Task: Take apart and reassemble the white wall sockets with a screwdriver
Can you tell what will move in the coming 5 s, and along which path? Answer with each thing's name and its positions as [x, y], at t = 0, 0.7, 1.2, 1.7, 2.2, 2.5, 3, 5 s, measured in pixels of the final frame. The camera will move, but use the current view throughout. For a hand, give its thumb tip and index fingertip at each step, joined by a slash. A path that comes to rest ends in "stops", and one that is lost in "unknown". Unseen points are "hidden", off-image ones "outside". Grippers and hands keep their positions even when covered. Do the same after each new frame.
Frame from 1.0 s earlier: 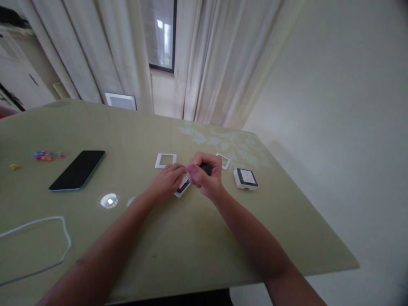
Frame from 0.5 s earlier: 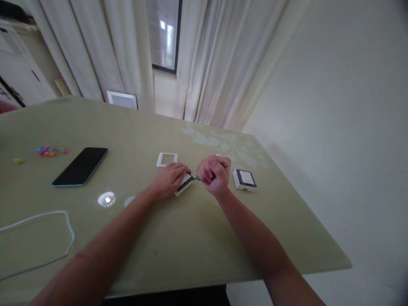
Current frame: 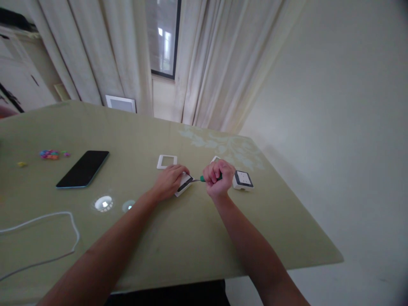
green-handled screwdriver: [203, 178] [211, 176] [203, 180] [211, 179] [202, 180] [204, 184] [212, 179] hidden
dark grey switch module: [184, 184] [184, 184] [184, 185] [186, 186] [178, 183] [179, 185] [174, 182] [184, 186]
white socket back box: [180, 194] [180, 193] [180, 194] [181, 196] [175, 192] [175, 194] [171, 192] [182, 198]
white rocker cover: [184, 178] [184, 178] [184, 179] [186, 179] [173, 176] [165, 173] [151, 169] [151, 169]
left hand: [181, 174]/[188, 176] [181, 174]/[189, 175] [182, 174]/[190, 177] [181, 174]/[188, 176] [182, 172]/[182, 176] [183, 172]/[182, 177] [165, 157]/[166, 163] [179, 165]/[178, 166]
right hand: [219, 161]/[218, 177] [232, 158]/[228, 171] [222, 169]/[219, 185] [230, 161]/[223, 172] [201, 184]/[208, 184] [202, 184]/[206, 190] [212, 180]/[212, 183] unknown

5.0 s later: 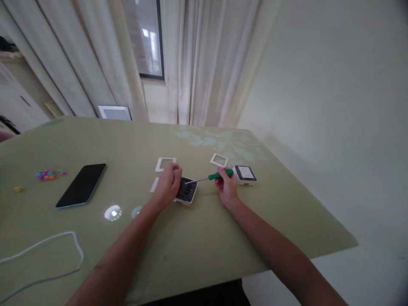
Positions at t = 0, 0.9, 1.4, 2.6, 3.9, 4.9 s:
green-handled screwdriver: hidden [224, 177] [225, 178] [203, 166] [206, 163] [207, 163]
dark grey switch module: [186, 190] [191, 190] [193, 190] [194, 191] [194, 190] [194, 195]
white socket back box: [185, 201] [195, 202] [198, 202] [200, 202] [200, 198] [193, 205]
left hand: [177, 169]/[178, 170] [200, 200]/[197, 182] [201, 203]/[199, 182] [203, 203]/[200, 182] [203, 202]/[200, 181] [207, 185]/[202, 184]

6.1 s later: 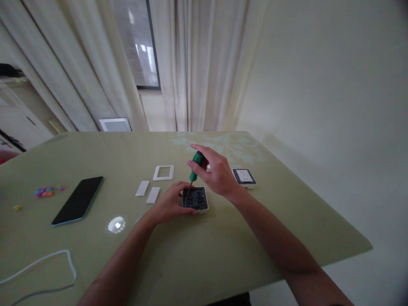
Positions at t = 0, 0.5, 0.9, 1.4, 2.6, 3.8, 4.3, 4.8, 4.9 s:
green-handled screwdriver: [194, 171] [191, 173] [192, 176] [189, 177] [192, 171] [190, 169] [199, 169] [213, 169] [213, 171]
dark grey switch module: [194, 198] [195, 199] [198, 201] [197, 202] [200, 205] [198, 205] [198, 202] [198, 204] [197, 205]
white socket back box: [200, 211] [201, 211] [203, 213] [203, 214] [200, 214] [199, 215] [200, 215] [206, 217] [206, 218]
left hand: [196, 211]/[194, 189] [196, 211]/[195, 189] [198, 213]/[198, 189] [198, 213]/[198, 190] [197, 194]/[195, 195] [197, 191]/[194, 191] [201, 205]/[196, 186] [200, 218]/[195, 197] [200, 218]/[193, 196]
right hand: [189, 164]/[189, 147] [186, 171]/[182, 159] [186, 167]/[184, 164] [182, 176]/[168, 162] [181, 172]/[178, 156] [181, 177]/[182, 157] [188, 164]/[191, 155] [196, 159]/[204, 155] [195, 160]/[203, 157]

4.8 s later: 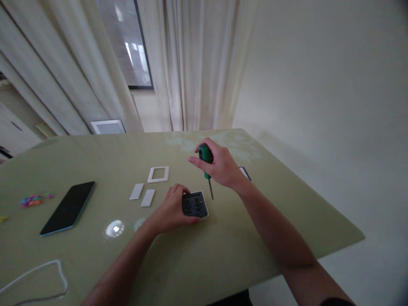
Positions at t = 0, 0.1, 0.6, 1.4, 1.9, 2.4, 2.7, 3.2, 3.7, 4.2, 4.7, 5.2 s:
green-handled screwdriver: [207, 169] [207, 170] [206, 169] [193, 180] [196, 176] [209, 173] [205, 176] [204, 177] [203, 176] [200, 173] [198, 172] [201, 174]
dark grey switch module: [194, 205] [194, 205] [189, 199] [180, 190] [177, 187] [187, 200] [189, 202] stops
white socket back box: [202, 218] [202, 218] [198, 210] [185, 204] [180, 206] [196, 211] [198, 212] stops
left hand: [197, 218]/[191, 197] [197, 218]/[189, 197] [194, 209]/[189, 186] [186, 201]/[183, 179] [185, 196]/[181, 176] [191, 212]/[191, 188] [194, 215]/[194, 189] stops
right hand: [189, 159]/[197, 155] [188, 160]/[197, 157] [188, 162]/[194, 159] [191, 202]/[179, 169] [189, 199]/[180, 174] [206, 144]/[212, 157] [199, 150]/[208, 161] [195, 154]/[202, 163] [200, 160]/[198, 162] [198, 159]/[190, 152] [198, 160]/[191, 153] [195, 162]/[186, 150]

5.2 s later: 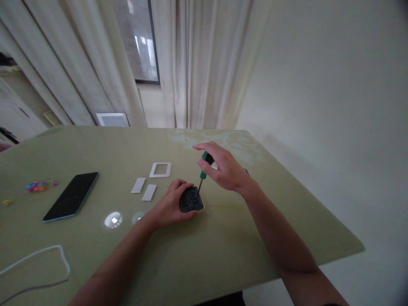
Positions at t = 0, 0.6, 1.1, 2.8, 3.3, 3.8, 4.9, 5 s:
green-handled screwdriver: [204, 173] [202, 171] [225, 157] hidden hidden [189, 170] hidden hidden
dark grey switch module: [191, 200] [190, 199] [178, 183] hidden [158, 165] [168, 156] [116, 177] [118, 179]
white socket back box: [200, 211] [200, 210] [190, 202] [190, 202] [190, 202] [190, 202] [190, 202] [175, 201]
white wall socket with dark border: [247, 173] [247, 173] [247, 173] [247, 173] [247, 173] [247, 173] [247, 173] [240, 182]
left hand: [195, 212]/[196, 186] [196, 212]/[196, 186] [183, 185]/[187, 177] unknown
right hand: [200, 161]/[191, 147] [200, 163]/[195, 152] [232, 136]/[233, 125] unknown

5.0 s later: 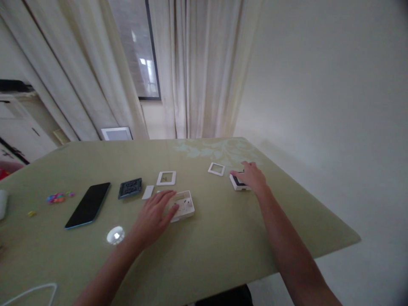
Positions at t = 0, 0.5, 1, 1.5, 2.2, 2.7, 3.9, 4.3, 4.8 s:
green-handled screwdriver: hidden [228, 178] [226, 170] [216, 175] [217, 175] [217, 176] [217, 176] [218, 176] [213, 174]
white socket back box: [182, 205] [153, 204] [161, 203] stops
white rocker cover: [159, 193] [143, 200] [145, 198] stops
white wall socket with dark border: [240, 181] [212, 195] [206, 200] stops
left hand: [173, 205]/[174, 192] [185, 211]/[185, 187] [211, 210]/[207, 190] [210, 209]/[205, 191] [209, 200]/[200, 183] [212, 209]/[207, 190] stops
right hand: [230, 172]/[238, 166] [216, 177]/[224, 179] [233, 135]/[233, 156] [212, 145]/[216, 163] [213, 147]/[219, 163] [216, 145]/[220, 163] [213, 148]/[220, 164] [216, 145]/[221, 162] [205, 154]/[212, 165]

